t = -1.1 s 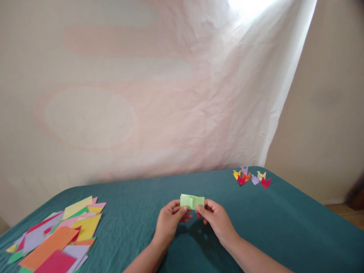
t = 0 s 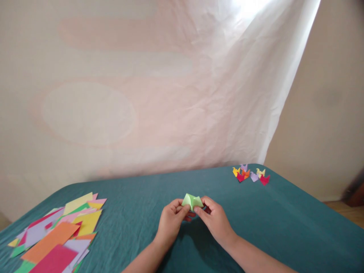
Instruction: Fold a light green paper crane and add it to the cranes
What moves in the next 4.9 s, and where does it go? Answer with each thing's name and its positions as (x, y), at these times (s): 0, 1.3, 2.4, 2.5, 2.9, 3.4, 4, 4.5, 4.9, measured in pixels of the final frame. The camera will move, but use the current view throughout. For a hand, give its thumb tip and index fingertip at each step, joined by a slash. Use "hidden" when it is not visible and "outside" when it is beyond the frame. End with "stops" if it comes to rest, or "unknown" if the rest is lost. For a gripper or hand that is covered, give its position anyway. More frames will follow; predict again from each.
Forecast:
left hand: (192, 205)/(191, 207) (194, 207)/(195, 210) (194, 207)/(195, 210) (193, 206)/(194, 210) (194, 207)/(196, 206) (193, 205)/(195, 210) (196, 209)/(198, 208) (194, 207)/(195, 208) (196, 209)/(193, 215)

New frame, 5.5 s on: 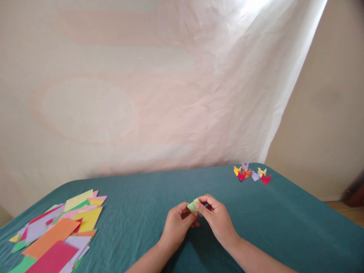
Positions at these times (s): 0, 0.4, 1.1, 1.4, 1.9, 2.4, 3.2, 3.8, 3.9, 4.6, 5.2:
left hand: (199, 213)/(198, 215) (198, 211)/(197, 211) (188, 201)/(187, 202) (187, 199)/(186, 201) (184, 198)/(186, 198) (185, 198)/(185, 201) (193, 207)/(192, 208) (192, 208)/(190, 205) (192, 207)/(190, 207) (191, 208)/(190, 202) (191, 208)/(192, 207)
right hand: (197, 203)/(195, 205) (200, 201)/(199, 203) (195, 205)/(196, 210) (195, 205)/(197, 210) (196, 206)/(197, 210) (196, 204)/(197, 209) (196, 206)/(196, 197) (196, 204)/(193, 206) (197, 203)/(195, 207) stops

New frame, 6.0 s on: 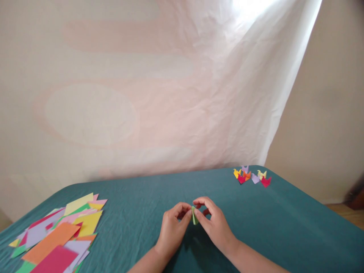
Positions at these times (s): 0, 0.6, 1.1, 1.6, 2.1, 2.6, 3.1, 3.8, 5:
light green origami paper: (195, 215) (195, 215) (192, 214) (191, 214) (191, 215) (191, 211) (191, 207) (194, 210) (199, 217)
left hand: (192, 211)/(194, 214) (194, 212)/(196, 214) (194, 213)/(196, 220) (195, 214)/(197, 220) (196, 214)/(197, 221) (195, 213)/(196, 218) (196, 211)/(194, 218) (195, 213)/(193, 221) (195, 213)/(195, 223)
right hand: (197, 210)/(195, 207) (198, 209)/(197, 212) (196, 212)/(196, 215) (196, 210)/(196, 216) (197, 210)/(196, 215) (197, 208)/(195, 209) (196, 207)/(195, 211) (197, 207)/(194, 208) (197, 205)/(195, 212)

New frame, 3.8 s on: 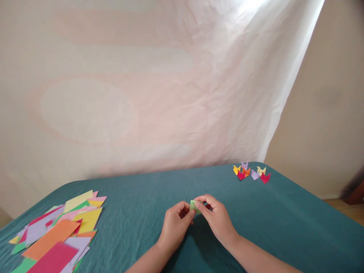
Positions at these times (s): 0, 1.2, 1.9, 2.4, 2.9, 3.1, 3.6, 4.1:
light green origami paper: (194, 206) (198, 213) (193, 208) (193, 212) (192, 215) (192, 212) (194, 201) (194, 205)
left hand: (195, 209)/(193, 217) (195, 209)/(194, 218) (195, 207)/(194, 214) (193, 208)/(192, 211) (191, 206)/(192, 210) (190, 205)/(191, 209) (190, 205)/(190, 212) (194, 208)/(192, 215)
right hand: (197, 203)/(194, 204) (197, 202)/(195, 208) (195, 204)/(195, 210) (195, 205)/(193, 210) (195, 209)/(195, 214) (193, 209)/(193, 212) (195, 205)/(199, 211) (196, 205)/(196, 211)

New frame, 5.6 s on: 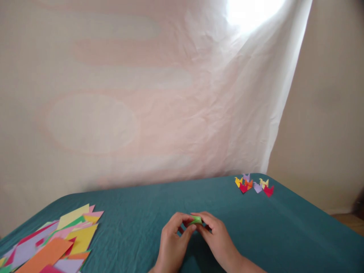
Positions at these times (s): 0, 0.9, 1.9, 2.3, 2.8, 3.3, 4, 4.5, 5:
light green origami paper: (196, 220) (193, 221) (192, 227) (193, 227) (195, 231) (196, 233) (197, 235) (197, 237) (197, 231)
left hand: (194, 225)/(196, 223) (190, 220)/(191, 222) (187, 230)/(190, 224) (191, 225)/(190, 226) (191, 225)/(193, 227) (192, 227)/(195, 231) (192, 227)/(195, 233) (193, 228)/(195, 234) (192, 222)/(192, 220)
right hand: (194, 223)/(189, 214) (197, 218)/(190, 215) (198, 223)/(196, 226) (200, 224)/(195, 226) (197, 224)/(193, 224) (196, 224)/(193, 226) (196, 223)/(195, 228) (196, 224)/(195, 227) (197, 221)/(195, 224)

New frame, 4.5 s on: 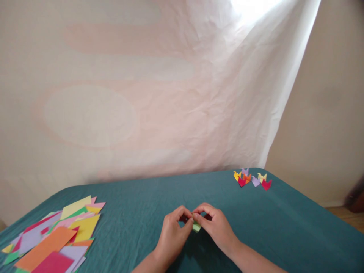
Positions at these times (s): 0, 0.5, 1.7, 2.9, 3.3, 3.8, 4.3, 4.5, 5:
light green origami paper: (196, 226) (195, 221) (194, 223) (194, 228) (194, 217) (194, 213) stops
left hand: (192, 218)/(194, 223) (191, 213)/(191, 211) (191, 214)/(191, 217) (193, 217)/(191, 218) (191, 210)/(189, 204) (192, 213)/(190, 216) (191, 213)/(191, 215) (190, 214)/(191, 215) (189, 212)/(188, 211)
right hand: (195, 215)/(194, 218) (196, 211)/(194, 215) (195, 213)/(193, 214) (195, 220)/(194, 219) (195, 213)/(196, 211) stops

